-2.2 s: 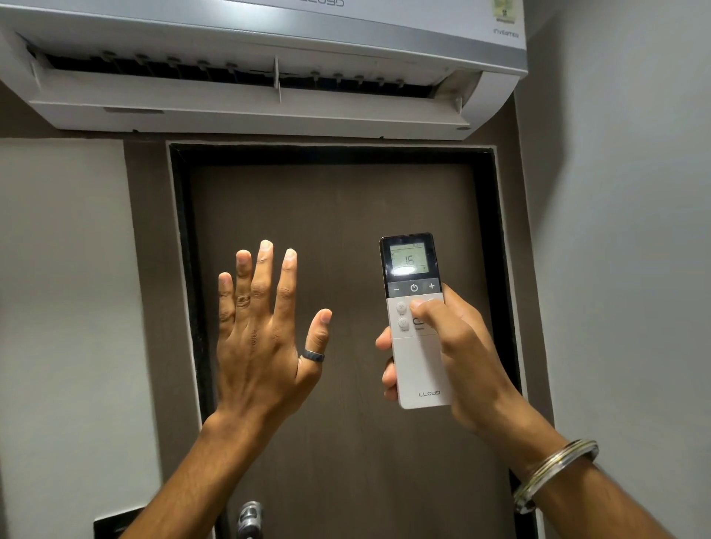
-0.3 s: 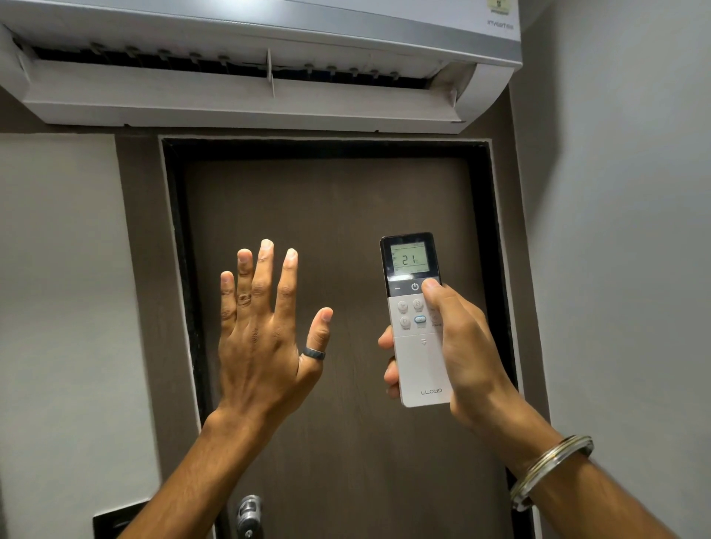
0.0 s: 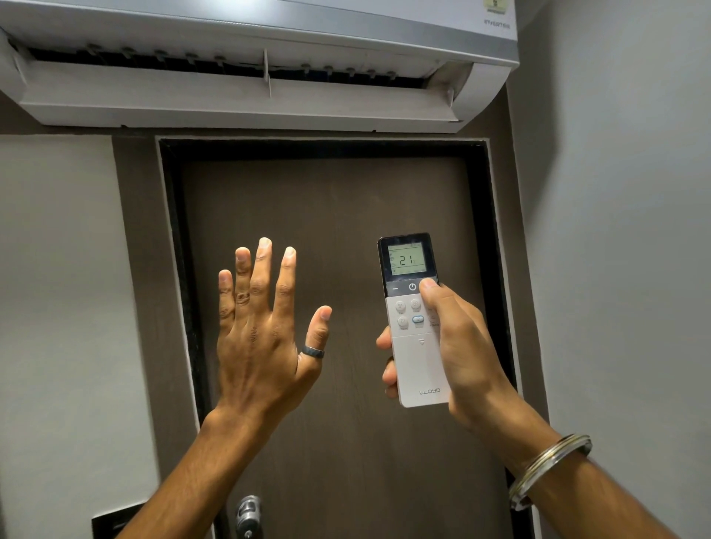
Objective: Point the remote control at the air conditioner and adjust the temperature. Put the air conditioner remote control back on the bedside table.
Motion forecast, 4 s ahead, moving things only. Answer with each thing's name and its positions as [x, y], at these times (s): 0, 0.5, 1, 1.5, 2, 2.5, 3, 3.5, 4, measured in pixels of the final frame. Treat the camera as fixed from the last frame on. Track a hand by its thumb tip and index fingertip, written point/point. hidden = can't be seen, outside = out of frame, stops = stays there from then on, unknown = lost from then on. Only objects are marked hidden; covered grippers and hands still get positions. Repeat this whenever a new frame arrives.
white air conditioner remote control: [416, 320] [415, 324] [419, 321] [420, 320] [420, 321] [426, 321] [464, 394] outside outside
left hand: [322, 303]/[281, 247] [321, 304]/[280, 249] [324, 304]/[284, 249] [322, 303]/[283, 248] [324, 303]/[283, 247] [330, 303]/[290, 246] [393, 379]/[363, 323] outside outside
right hand: [422, 280]/[396, 302] [422, 285]/[398, 309] [428, 283]/[402, 306] [428, 283]/[402, 306] [429, 282]/[403, 304] [437, 283]/[408, 305] [424, 404]/[451, 374] outside outside

